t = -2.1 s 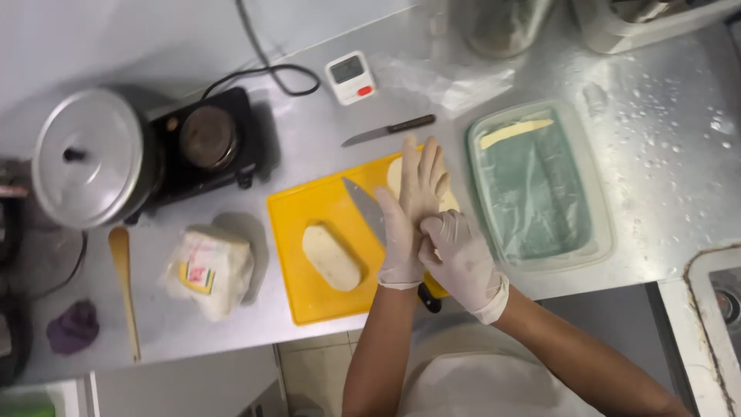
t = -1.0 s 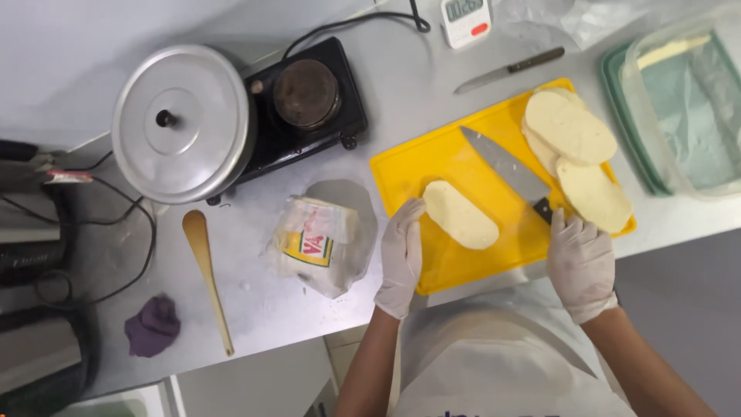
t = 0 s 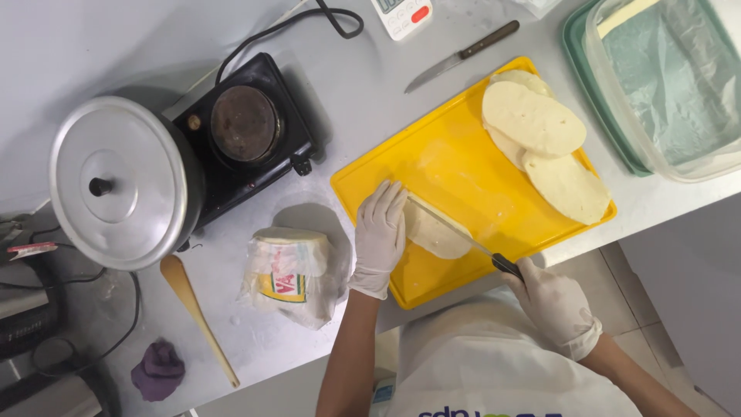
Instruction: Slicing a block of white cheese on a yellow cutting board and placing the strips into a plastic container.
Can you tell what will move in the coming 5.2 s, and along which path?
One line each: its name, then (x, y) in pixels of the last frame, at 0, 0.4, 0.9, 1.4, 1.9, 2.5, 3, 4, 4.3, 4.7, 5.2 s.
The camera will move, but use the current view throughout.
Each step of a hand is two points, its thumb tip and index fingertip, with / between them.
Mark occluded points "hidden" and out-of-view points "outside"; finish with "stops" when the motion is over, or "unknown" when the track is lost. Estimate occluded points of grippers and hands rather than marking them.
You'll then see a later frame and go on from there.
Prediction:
large black-handled chef's knife: (475, 244) (472, 241) (472, 241) (474, 242) (473, 242) (472, 240) (479, 227) (522, 228) (524, 232) (520, 234) (522, 240)
strip of white cheese: hidden hidden hidden hidden hidden hidden hidden (472, 213) (476, 218) (474, 226) (471, 235)
left hand: (400, 213)/(403, 190) (398, 214)/(402, 191) (397, 214)/(403, 194) (395, 216)/(401, 194) (398, 214)/(405, 194) (412, 224)/(405, 196) (461, 253)/(439, 222) (435, 225)/(426, 199) (437, 226)/(429, 211) (449, 248)/(442, 214) (467, 264)/(451, 219)
right hand: (506, 279)/(524, 280) (502, 276)/(523, 279) (501, 277)/(522, 279) (504, 279)/(523, 276) (502, 277)/(525, 280) (500, 272)/(522, 274) (521, 246)/(537, 271) (582, 254)/(586, 229) (572, 256)/(582, 232) (580, 256)/(582, 233) (587, 250)/(583, 231)

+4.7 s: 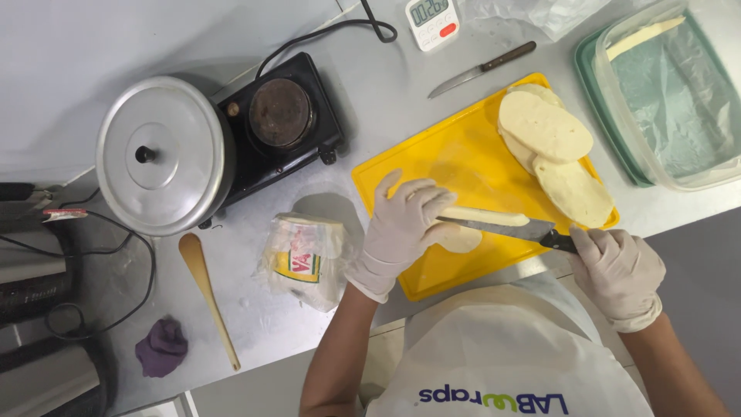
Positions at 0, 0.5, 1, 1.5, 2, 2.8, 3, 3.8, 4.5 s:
large black-handled chef's knife: (519, 231) (520, 233) (515, 228) (500, 229) (499, 228) (498, 227) (500, 224) (499, 218) (500, 215)
strip of white cheese: (477, 215) (475, 220) (466, 213) (445, 218) (442, 218) (445, 215) (447, 211) (448, 203) (451, 200)
left hand: (454, 230)/(450, 195) (470, 242)/(459, 196) (478, 227)/(484, 208) (481, 225)/(490, 204) (479, 247)/(477, 214) (473, 240)/(476, 227) (437, 225)/(426, 186) (417, 200)/(415, 190) (434, 209)/(420, 195)
right hand: (573, 254)/(575, 229) (579, 245)/(576, 224) (564, 249)/(569, 217) (558, 243)/(553, 216) (549, 245)/(552, 214) (557, 245)/(551, 216) (557, 243)/(555, 214) (552, 238)/(551, 213) (565, 228)/(551, 208)

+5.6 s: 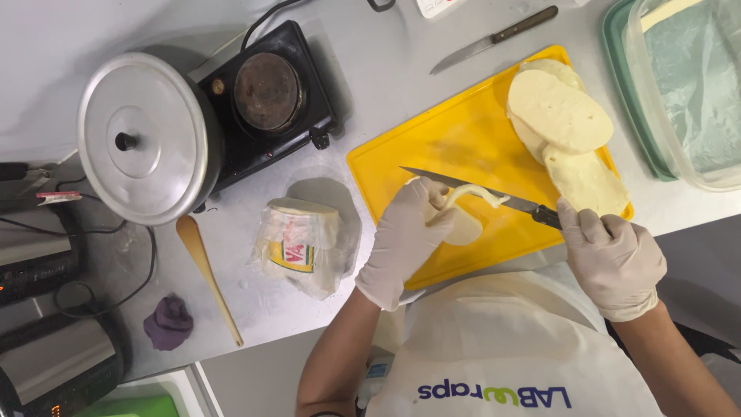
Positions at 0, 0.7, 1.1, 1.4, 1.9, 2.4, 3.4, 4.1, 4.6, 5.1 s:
large black-handled chef's knife: (511, 202) (511, 207) (512, 205) (509, 204) (514, 204) (490, 177) (497, 191) stops
strip of white cheese: (462, 190) (474, 196) (479, 199) (481, 201) (490, 206) (462, 181) (663, 53) (641, 35) (636, 38) (673, 28)
left hand: (451, 213)/(437, 202) (477, 216)/(479, 186) (474, 209)/(483, 197) (467, 215)/(477, 202) (472, 227)/(474, 216) (446, 208)/(440, 165) (670, 64)/(671, 18) (647, 45)/(651, 41) (644, 39)/(645, 35) outside
right hand: (585, 222)/(565, 199) (577, 238)/(569, 205) (575, 240)/(570, 205) (571, 236)/(565, 206) (593, 225)/(572, 201) (516, 227)/(525, 196) outside (739, 6)/(739, 5) (735, 15)/(740, 8) outside

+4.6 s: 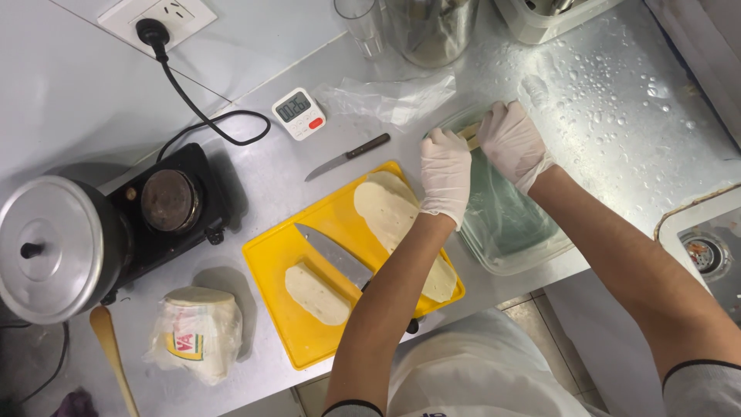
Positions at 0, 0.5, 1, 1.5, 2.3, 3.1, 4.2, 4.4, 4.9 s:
large black-handled chef's knife: (353, 271) (353, 271) (353, 271) (353, 271) (330, 296) (336, 295) (351, 278) (357, 276) (378, 252)
strip of white cheese: (472, 141) (469, 141) (449, 121) stops
left hand: (450, 147)/(451, 145) (438, 157)/(441, 130) (228, 259)/(279, 193) (250, 304)/(268, 282) (261, 277)/(263, 256) (271, 269)/(274, 251) (327, 290)/(297, 260) stops
right hand: (497, 134)/(500, 129) (495, 143)/(484, 134) (316, 279)/(305, 281) (336, 293)/(327, 268) (352, 333)/(363, 318) (355, 327)/(371, 329) (375, 305)/(392, 307) (383, 298)/(391, 314) (399, 285)/(408, 299)

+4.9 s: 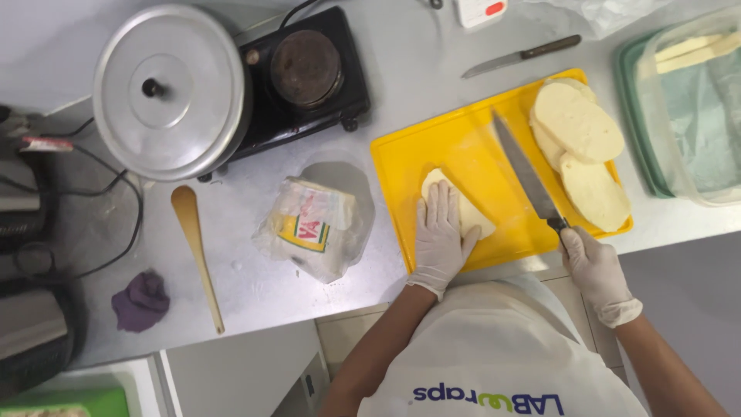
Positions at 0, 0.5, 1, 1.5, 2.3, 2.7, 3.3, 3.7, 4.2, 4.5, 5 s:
large black-handled chef's knife: (538, 197) (522, 212) (528, 216) (531, 216) (530, 215) (524, 216) (526, 212) (530, 209) (543, 206) stops
strip of white cheese: hidden (488, 181) (490, 195) (490, 197) (486, 199) (474, 200) (462, 203) (472, 203) (487, 205) (489, 206) (483, 217)
left hand: (478, 229)/(449, 189) (458, 196)/(435, 155) (442, 191)/(454, 172) (476, 208)/(473, 168) (497, 215)/(503, 185) (488, 213)/(499, 194) (500, 223)/(515, 199) (503, 215)/(503, 183) (501, 209)/(516, 200) (494, 209)/(512, 200) (482, 223)/(496, 212)
right hand: (566, 234)/(564, 251) (555, 243)/(572, 228) (569, 238)/(570, 216) (571, 233)/(568, 213) (573, 240)/(563, 213) (561, 243)/(554, 212) (566, 235)/(553, 206) (580, 234)/(563, 203) (584, 236)/(576, 203) (595, 234)/(578, 203) (589, 234)/(582, 202)

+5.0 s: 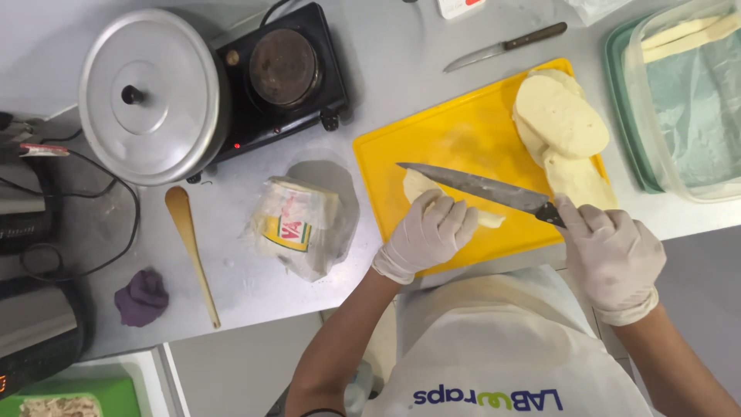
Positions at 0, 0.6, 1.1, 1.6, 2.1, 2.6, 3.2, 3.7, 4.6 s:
large black-handled chef's knife: (515, 198) (505, 187) (516, 195) (516, 195) (516, 195) (516, 195) (516, 195) (516, 195) (493, 188)
strip of white cheese: (456, 213) (406, 172) (526, 187) (684, 103) (669, 76) (653, 74) (648, 79) (677, 60) (677, 60)
left hand: (459, 219)/(470, 208) (389, 160)/(394, 156) (520, 183)/(517, 169) (654, 104)/(653, 64) (619, 92)/(626, 82) (605, 88)/(608, 78) (604, 89)/(603, 85) (617, 71)/(632, 55) (393, 222)/(391, 204)
right hand: (569, 227)/(559, 195) (525, 233)/(535, 207) (549, 221)/(543, 202) outside/(735, 95) (714, 59)/(720, 49) (716, 51)/(717, 39) (693, 60)/(700, 54) outside (510, 248)/(514, 207)

